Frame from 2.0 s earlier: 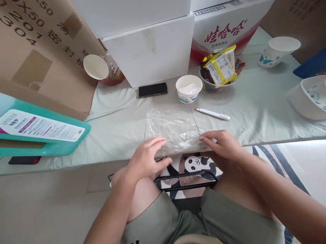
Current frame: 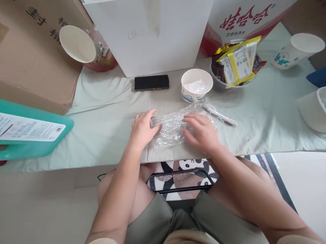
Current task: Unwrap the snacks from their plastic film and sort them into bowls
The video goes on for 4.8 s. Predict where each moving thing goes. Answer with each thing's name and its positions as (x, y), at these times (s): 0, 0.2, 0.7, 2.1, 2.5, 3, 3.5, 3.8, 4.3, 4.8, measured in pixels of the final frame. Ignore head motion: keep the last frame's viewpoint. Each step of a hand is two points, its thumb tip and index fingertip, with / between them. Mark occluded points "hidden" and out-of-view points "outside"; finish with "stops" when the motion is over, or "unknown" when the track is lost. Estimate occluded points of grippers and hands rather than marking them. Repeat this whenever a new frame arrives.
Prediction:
clear plastic film: (174, 127) (173, 128) (173, 128) (170, 133) (168, 132) (163, 132) (166, 142) (163, 153) (170, 133) (178, 120)
left hand: (158, 124)/(156, 112) (157, 123)/(159, 115) (159, 124)/(157, 115) (159, 135)/(148, 137) (151, 134)/(141, 134) (150, 131)/(142, 131) (134, 117)/(145, 121) (163, 134)/(169, 126) (158, 127)/(163, 125) (171, 134)/(169, 125)
right hand: (188, 126)/(183, 119) (180, 137)/(175, 124) (175, 148)/(176, 123) (162, 148)/(165, 123) (180, 132)/(170, 117) (167, 132)/(164, 113) (181, 144)/(167, 132) (178, 154)/(164, 149) (177, 151)/(170, 146) (184, 122)/(181, 126)

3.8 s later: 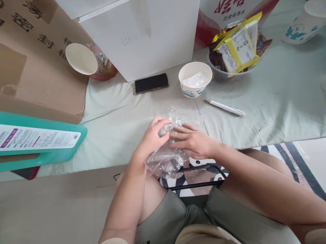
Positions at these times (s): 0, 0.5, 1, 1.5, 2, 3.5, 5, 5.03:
clear plastic film: (168, 150) (173, 130) (178, 116) (175, 118) (176, 121) (174, 117) (182, 125) (182, 126)
left hand: (166, 132)/(171, 124) (161, 126)/(165, 123) (172, 132)/(171, 122) (159, 120)/(154, 110) (169, 129)/(171, 114) (171, 126)/(175, 123) (178, 121)/(178, 118) (177, 121)/(177, 119)
right hand: (183, 151)/(168, 146) (181, 148)/(174, 143) (185, 118)/(183, 122) (191, 112)/(192, 98) (182, 127)/(181, 113) (178, 135)/(173, 122) (189, 120)/(187, 119) (189, 120)/(188, 119)

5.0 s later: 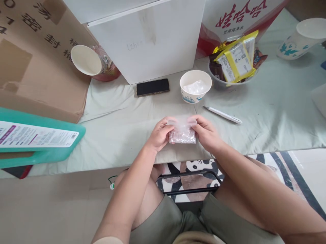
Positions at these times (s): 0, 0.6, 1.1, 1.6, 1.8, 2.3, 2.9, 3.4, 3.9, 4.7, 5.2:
clear plastic film: (182, 131) (184, 122) (166, 101) (196, 87) (197, 85) hidden hidden hidden hidden hidden hidden
clear bowl of yellow and brown snack packets: (234, 62) (234, 62) (234, 62) (234, 62) (234, 62) (234, 62) (234, 62) (234, 62) (244, 61) (301, 43) (292, 8)
left hand: (177, 126)/(177, 123) (182, 126)/(175, 115) (172, 103)/(162, 104) (203, 89)/(204, 90) (200, 86)/(202, 86) (198, 93)/(200, 88) (195, 97)/(196, 95) (216, 84)/(217, 52) (245, 85)/(257, 36) (316, 60)/outside (323, 40)/outside
right hand: (189, 126)/(187, 125) (186, 124)/(189, 119) (202, 117)/(200, 115) (215, 114)/(215, 111) (219, 111)/(218, 109) (205, 116)/(205, 115) (200, 119)/(199, 120) (214, 106)/(212, 106) (228, 104)/(228, 102) (219, 120)/(214, 123) (216, 108)/(214, 110)

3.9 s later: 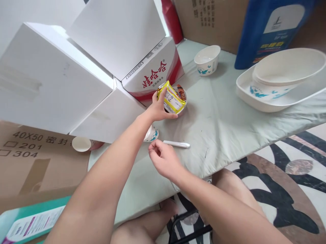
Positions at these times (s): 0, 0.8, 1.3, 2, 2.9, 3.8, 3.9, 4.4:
clear bowl of yellow and brown snack packets: (172, 100) (212, 62) (193, 46) stops
pink plate of wrapped snacks: (96, 145) (96, 145) (96, 145) (96, 145) (91, 144) (95, 159) (93, 166) (96, 167)
empty paper bowl with blue print: (81, 144) (81, 144) (81, 144) (81, 144) (81, 144) (83, 171) (79, 184) (88, 176)
left hand: (176, 119)/(166, 86) (219, 75)/(209, 47) (217, 59)/(211, 37) (127, 155)/(128, 151) (84, 184)/(85, 190) (77, 192)/(77, 193) (71, 197)/(69, 195) (56, 203)/(66, 181)
right hand: (151, 153)/(150, 152) (143, 171)/(141, 175) (151, 155)/(149, 158) (147, 153)/(147, 147) (96, 162)/(89, 158) (100, 176)/(98, 175) (98, 186)/(94, 187) (104, 179)/(101, 170)

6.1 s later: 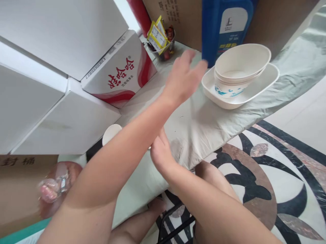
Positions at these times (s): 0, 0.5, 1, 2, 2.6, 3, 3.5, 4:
pink plate of wrapped snacks: (60, 188) (60, 188) (70, 185) (108, 168) (121, 151) (122, 146) (119, 148) (123, 144)
blue-print paper bowl holding plastic scraps: (112, 134) (112, 134) (112, 134) (112, 134) (112, 134) (112, 134) (132, 123) (138, 127)
white pen-shaped cutter: (149, 154) (149, 154) (149, 154) (149, 154) (151, 152) (146, 143) (138, 130) (148, 122)
left hand: (196, 65)/(196, 60) (88, 179)/(86, 192) (79, 197)/(78, 196) (115, 187)/(118, 190) (125, 178)/(127, 182) (127, 172)/(127, 177) (121, 175)/(124, 174) (114, 176)/(115, 178)
right hand: (149, 130)/(145, 129) (110, 174)/(121, 175) (104, 195)/(110, 198) (131, 155)/(127, 144) (149, 152)/(152, 148) unknown

